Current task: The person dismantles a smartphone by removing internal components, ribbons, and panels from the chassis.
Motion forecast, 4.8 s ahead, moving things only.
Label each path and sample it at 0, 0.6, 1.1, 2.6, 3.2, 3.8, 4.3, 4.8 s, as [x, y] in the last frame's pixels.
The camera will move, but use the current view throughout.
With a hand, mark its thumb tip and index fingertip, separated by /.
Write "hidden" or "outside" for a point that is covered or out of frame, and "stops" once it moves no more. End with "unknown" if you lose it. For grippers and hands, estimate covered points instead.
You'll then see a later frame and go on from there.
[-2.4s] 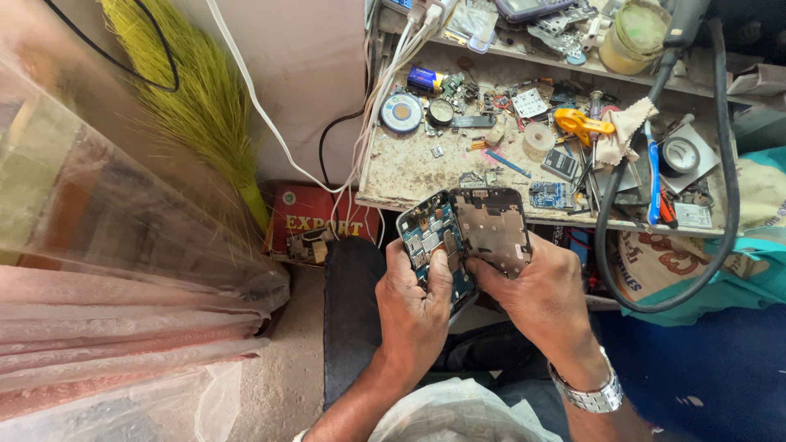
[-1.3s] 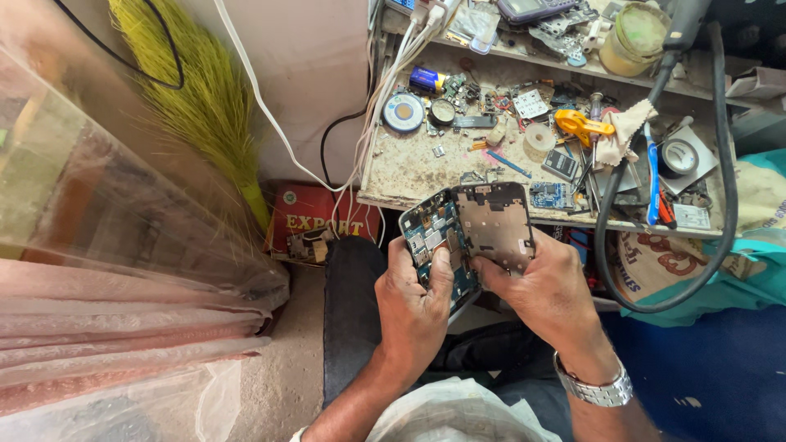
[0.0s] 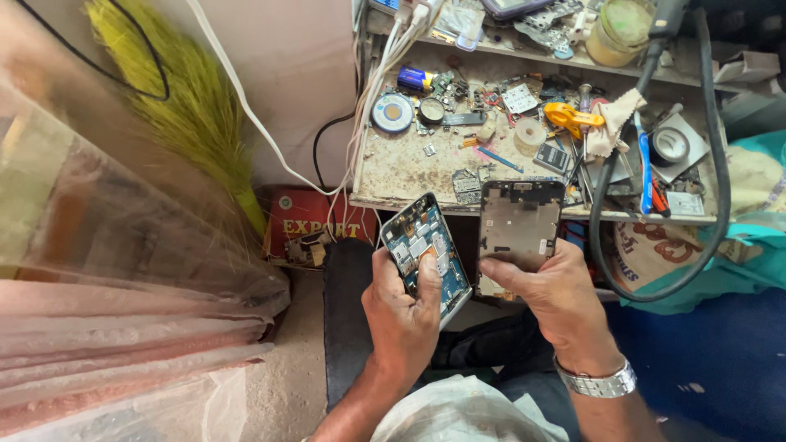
smartphone chassis with blue circuit board: [425, 258] [423, 231] stops
smartphone display panel: [518, 236] [504, 199] [482, 197] [478, 196] [472, 198] [471, 201] [468, 204] [473, 197]
left hand: [430, 259]/[415, 250] [425, 229]/[412, 222] [429, 226]/[414, 218] stops
right hand: [487, 268]/[487, 246] [476, 236]/[475, 216] [465, 230]/[476, 207] [467, 232]/[473, 205] [465, 231]/[474, 206] [467, 226]/[482, 209] [464, 229]/[487, 217] [464, 233]/[476, 206]

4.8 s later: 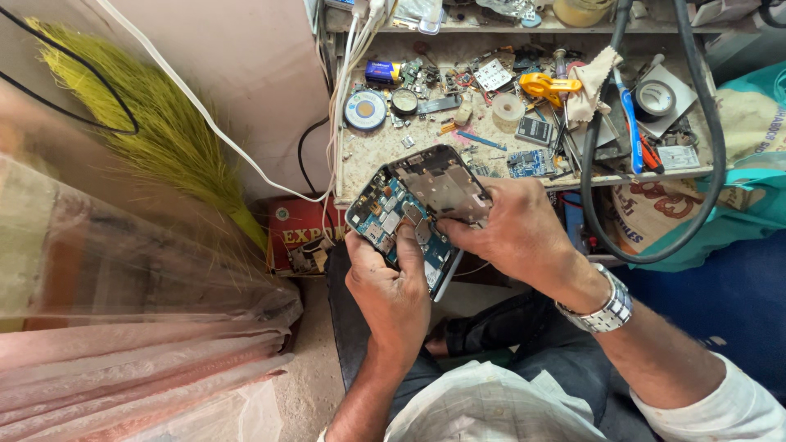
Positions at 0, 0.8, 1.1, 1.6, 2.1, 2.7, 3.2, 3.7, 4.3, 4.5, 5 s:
smartphone chassis with blue circuit board: [403, 231] [405, 233] [404, 234] [403, 235] [401, 233] [402, 230] [396, 245] [399, 251] [409, 259] [427, 256] [432, 270]
smartphone display panel: [446, 190] [447, 187] [448, 190] [445, 193] [444, 197] [427, 210] [416, 237] [415, 246] [413, 256] [431, 252] [438, 262]
left hand: [405, 227]/[390, 218] [407, 230]/[394, 224] [408, 232]/[393, 227] [407, 233]/[393, 228] [405, 233]/[389, 221] [407, 234]/[395, 220] [381, 271]/[394, 232] [380, 273]/[400, 246] [354, 276]/[394, 241] [392, 278]/[399, 248] [446, 302]/[416, 213]
right hand: [443, 228]/[450, 199] [447, 231]/[443, 201] [449, 230]/[444, 204] [448, 236]/[445, 212] [446, 232]/[456, 212] [445, 230]/[443, 201] [411, 276]/[435, 209] [412, 292]/[435, 217] [441, 307]/[473, 213] [459, 303]/[486, 211] [468, 319]/[469, 238]

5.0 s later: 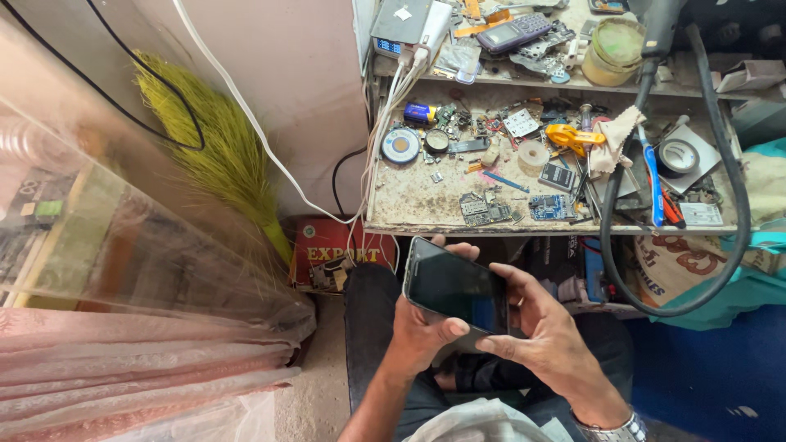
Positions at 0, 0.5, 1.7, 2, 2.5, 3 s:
smartphone chassis with blue circuit board: [451, 295] [450, 281] [445, 271] [412, 271] [376, 263] [363, 253]
smartphone display panel: [457, 289] [459, 279] [469, 262] [435, 260] [402, 253] [386, 246]
blue toothbrush: [653, 176] [653, 176] [653, 176] [653, 176] [655, 176] [700, 177]
left hand: [463, 326]/[440, 240] [476, 303]/[454, 244] [460, 251]/[450, 242] [423, 250]/[420, 238] [384, 244]/[388, 237] [378, 238]/[372, 234]
right hand: [481, 346]/[488, 269] [471, 345]/[458, 293] [501, 300]/[448, 303] [516, 301]/[503, 273] [664, 195]/[676, 197] [704, 198]/[715, 205]

